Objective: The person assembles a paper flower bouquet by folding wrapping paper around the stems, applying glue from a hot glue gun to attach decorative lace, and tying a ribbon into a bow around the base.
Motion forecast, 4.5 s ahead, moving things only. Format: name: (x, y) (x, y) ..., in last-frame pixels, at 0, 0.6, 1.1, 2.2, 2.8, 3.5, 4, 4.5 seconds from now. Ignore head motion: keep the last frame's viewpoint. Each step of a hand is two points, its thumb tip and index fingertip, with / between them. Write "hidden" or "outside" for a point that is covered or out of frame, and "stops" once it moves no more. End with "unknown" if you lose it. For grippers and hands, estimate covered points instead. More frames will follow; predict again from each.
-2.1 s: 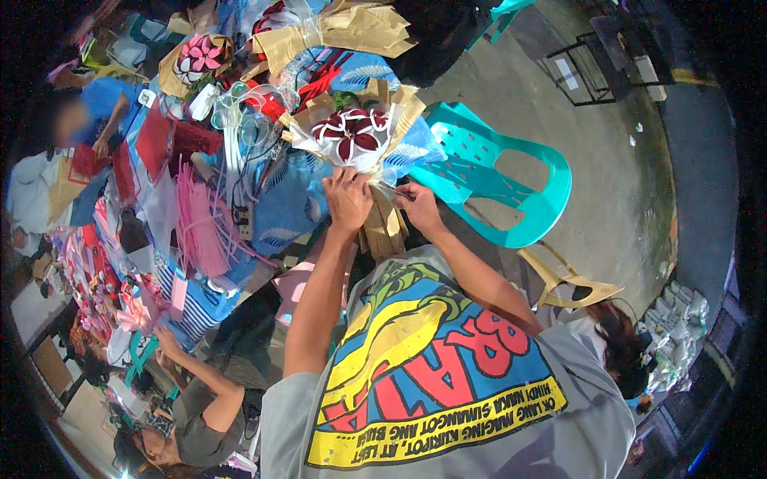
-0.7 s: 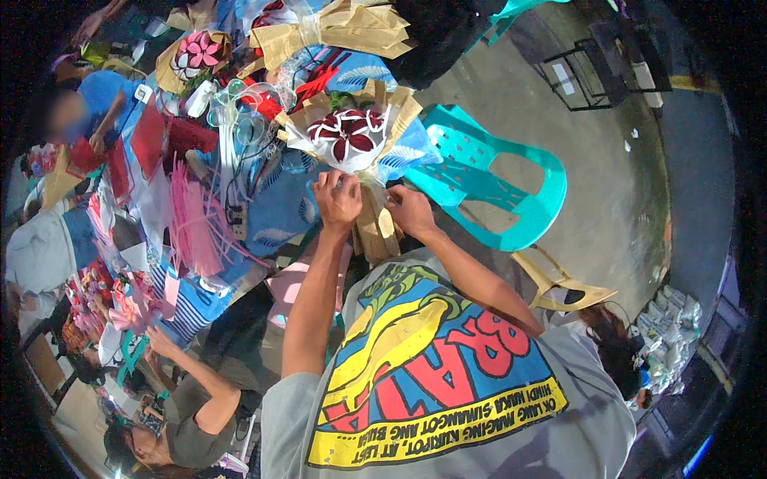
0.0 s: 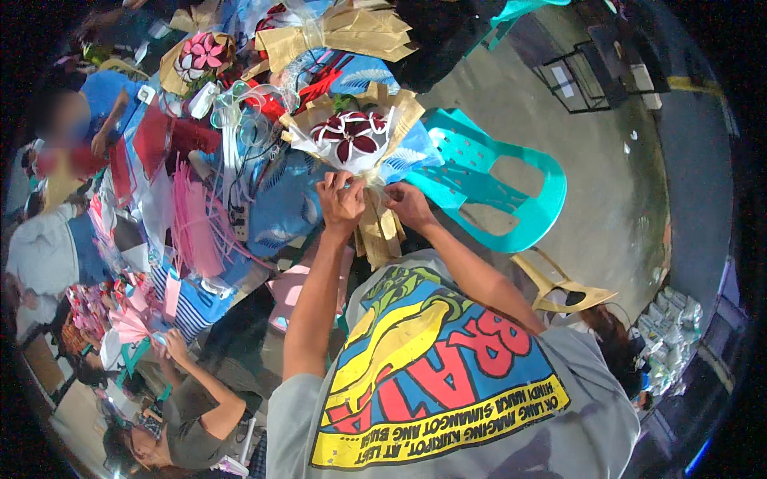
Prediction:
left hand: (359, 190)/(362, 185) (358, 191)/(360, 187) (356, 196)/(356, 187) (355, 179)/(348, 175) (338, 179)/(327, 179) (369, 176)/(355, 184) (364, 190)/(356, 198) (368, 187)/(358, 191)
right hand: (383, 201)/(386, 189) (396, 198)/(394, 181) (378, 203)/(374, 190) (387, 200)/(373, 180) (393, 202)/(383, 178) (389, 203)/(370, 177) (388, 218)/(369, 187) (423, 217)/(411, 204)

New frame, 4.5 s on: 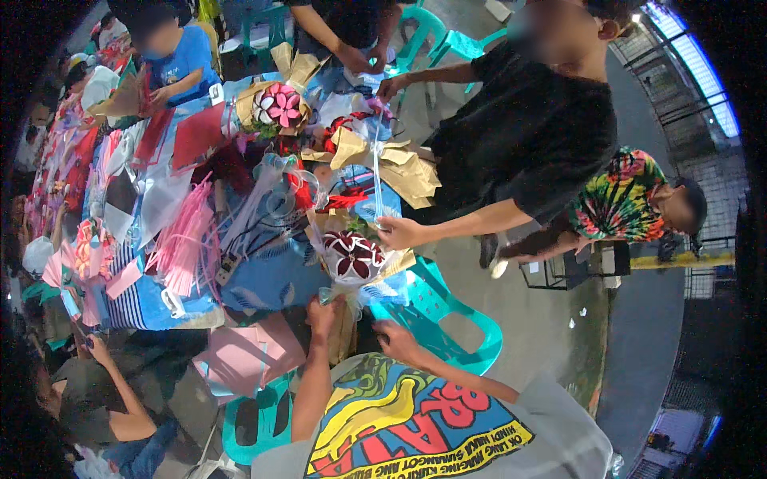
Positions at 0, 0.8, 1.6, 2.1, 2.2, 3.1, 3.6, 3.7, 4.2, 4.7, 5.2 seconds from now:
maroon flower bouquet in brown paper: (350, 273) (355, 260) (352, 270) (355, 271) (353, 271) (355, 272) (357, 267) (357, 267) (358, 266) (363, 271) (370, 260)
left hand: (340, 298)/(329, 297) (346, 283)/(330, 283) (342, 292)/(327, 290) (349, 294)/(335, 289) (347, 295)/(332, 290) (341, 297)/(332, 297) (350, 296)/(335, 292) (350, 298)/(334, 292) (354, 298)/(339, 296) (346, 306)/(332, 303) (351, 298)/(337, 295)
right hand: (377, 341)/(371, 327) (366, 388)/(364, 381) (361, 384)/(354, 374) (367, 306)/(372, 301) (362, 295)/(370, 288) (370, 297)/(372, 291) (329, 316)/(327, 308) (330, 317)/(329, 308) (335, 281)/(339, 291) (286, 300)/(294, 302) (292, 274)/(300, 266)

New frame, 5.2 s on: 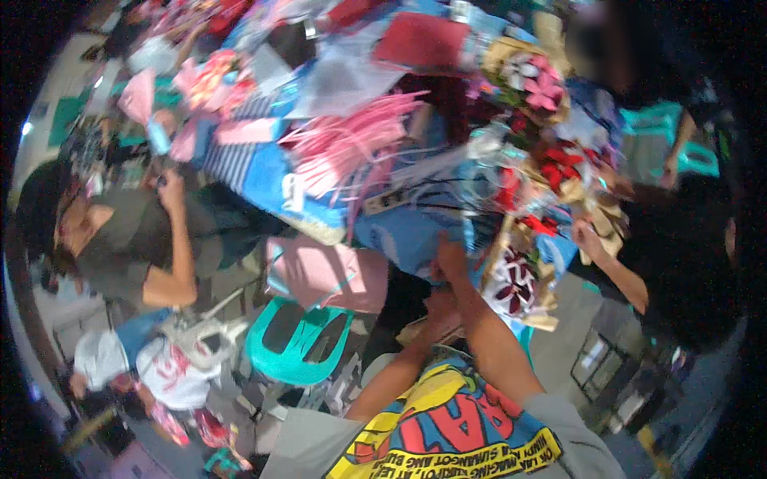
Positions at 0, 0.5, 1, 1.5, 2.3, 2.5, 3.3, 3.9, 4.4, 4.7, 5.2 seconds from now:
maroon flower bouquet in brown paper: (508, 290) (514, 290) (484, 292) (493, 291) (481, 299) (478, 302) (480, 290) (488, 289) (495, 291) (487, 290) (486, 285)
sheer iridescent ribbon bow: hidden hidden hidden hidden (458, 314) (453, 317) (458, 306) (469, 304) (473, 307) (466, 304) (465, 301)
pink hot glue gun: hidden hidden (618, 164) (618, 164) (589, 150) (588, 151) (599, 124) (612, 92) (667, 106) (652, 82) (629, 42)
left hand: (469, 310)/(457, 295) (472, 309)/(461, 294) (453, 314)/(444, 299) (457, 310)/(450, 294) (459, 319)/(449, 301) (455, 321)/(444, 302) (455, 311)/(441, 296) (463, 307)/(458, 299) (466, 307)/(464, 302) (464, 305)/(458, 297) (459, 305)/(454, 290)
right hand: (428, 244)/(437, 239) (435, 235)/(438, 249) (423, 235)/(417, 260) (410, 255)/(412, 270) (593, 157)/(595, 162) (591, 163)/(591, 167) (607, 141)/(615, 136) (617, 117)/(625, 108) (655, 124)/(669, 119) (645, 109)/(658, 104) (622, 39)/(625, 46)

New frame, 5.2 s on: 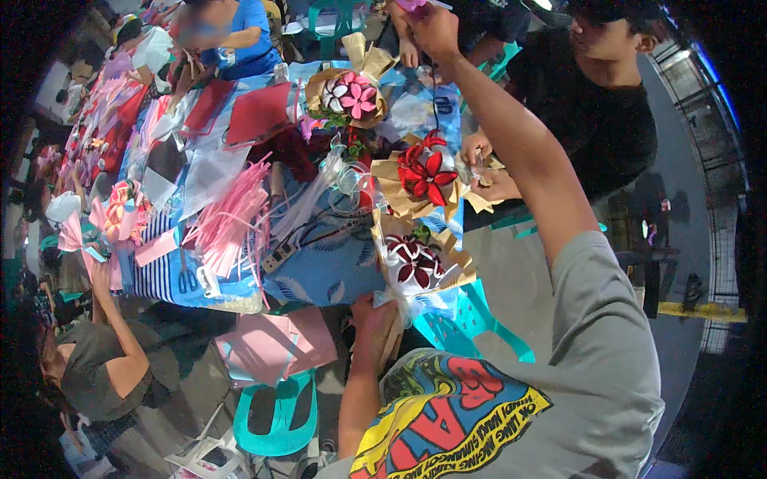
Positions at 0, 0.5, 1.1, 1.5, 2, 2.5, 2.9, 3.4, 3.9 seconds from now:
maroon flower bouquet in brown paper: (409, 275) (415, 274) (409, 276) (410, 279) (405, 268) (437, 278) (428, 277) (409, 284) (407, 293)
sheer iridescent ribbon bow: (397, 298) (402, 298) (395, 299) (397, 299) (391, 291) (427, 296) (420, 297) (404, 299) (407, 300)
pink hot glue gun: (412, 4) outside (491, 41) (449, 14) (461, 121) (460, 261) (449, 349) (407, 345) (416, 349)
left hand: (392, 304)/(383, 294) (400, 305)/(383, 295) (396, 304)/(379, 295) (400, 305)/(384, 299) (389, 295)/(370, 290) (425, 296)/(414, 289) (414, 300)/(398, 296) (397, 299)/(384, 280) (398, 305)/(403, 299)
right hand: (399, 6)/(408, 9) (397, 10)/(409, 9) (502, 49)/(504, 43) (442, 29)/(451, 28) unknown

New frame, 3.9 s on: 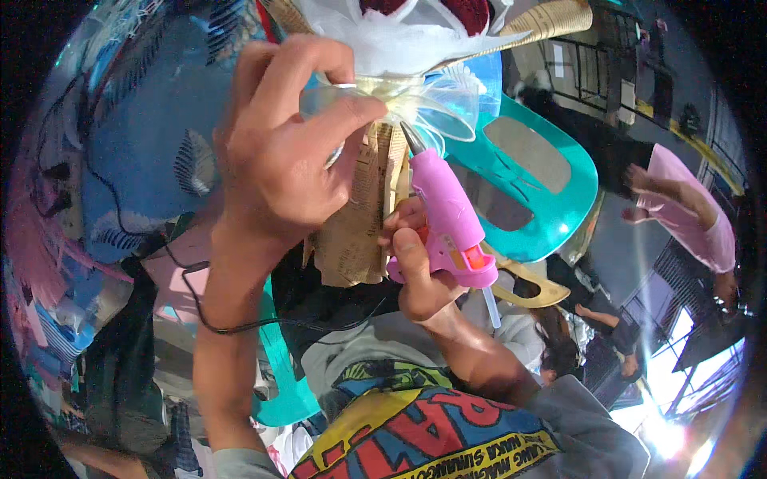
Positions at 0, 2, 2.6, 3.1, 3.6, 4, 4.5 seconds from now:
maroon flower bouquet in brown paper: (383, 78) (382, 160) (378, 157) (374, 153) stops
pink hot glue gun: (448, 218) (432, 185) (429, 184) (428, 187) stops
left hand: (366, 124)/(379, 100) (385, 88)/(376, 86) (382, 88)/(365, 82) (361, 88)/(363, 74) (362, 88)/(362, 74) (361, 93)/(370, 78) (355, 96)/(381, 81)
right hand: (394, 235)/(397, 219) (381, 195)/(380, 188) (379, 191)/(377, 192) (382, 188)/(379, 205) (377, 191)/(377, 207) stops

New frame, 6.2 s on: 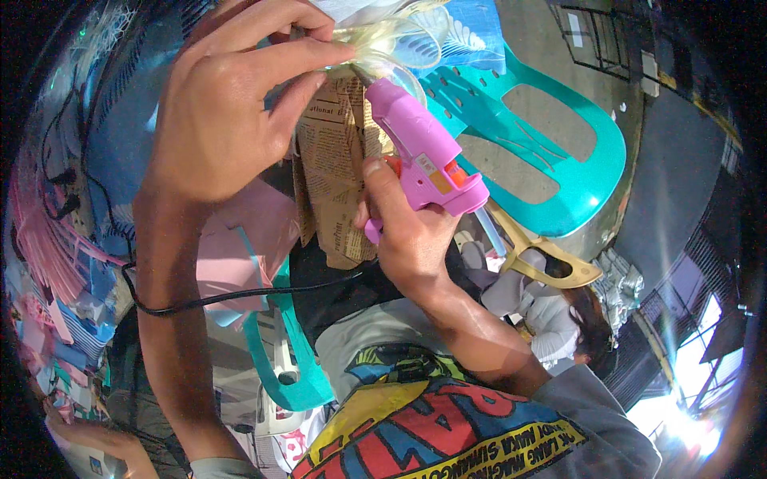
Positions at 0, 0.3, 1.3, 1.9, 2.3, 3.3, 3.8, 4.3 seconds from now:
pink hot glue gun: (419, 150) (419, 150) (423, 153) (423, 159) (425, 167) (415, 156) stops
left hand: (303, 70)/(353, 46) (297, 62)/(346, 42) (328, 53)/(348, 39) (315, 65)/(355, 49) (317, 59)/(346, 49) (330, 44)/(338, 30) (323, 41)/(332, 31) (314, 45)/(340, 36)
right hand: (369, 159)/(370, 173) (367, 161)/(369, 174) (369, 164)/(369, 175) (369, 173)/(370, 175) (372, 182)/(373, 180) (361, 171)/(370, 167) (357, 156)/(364, 171) (357, 161)/(361, 167)

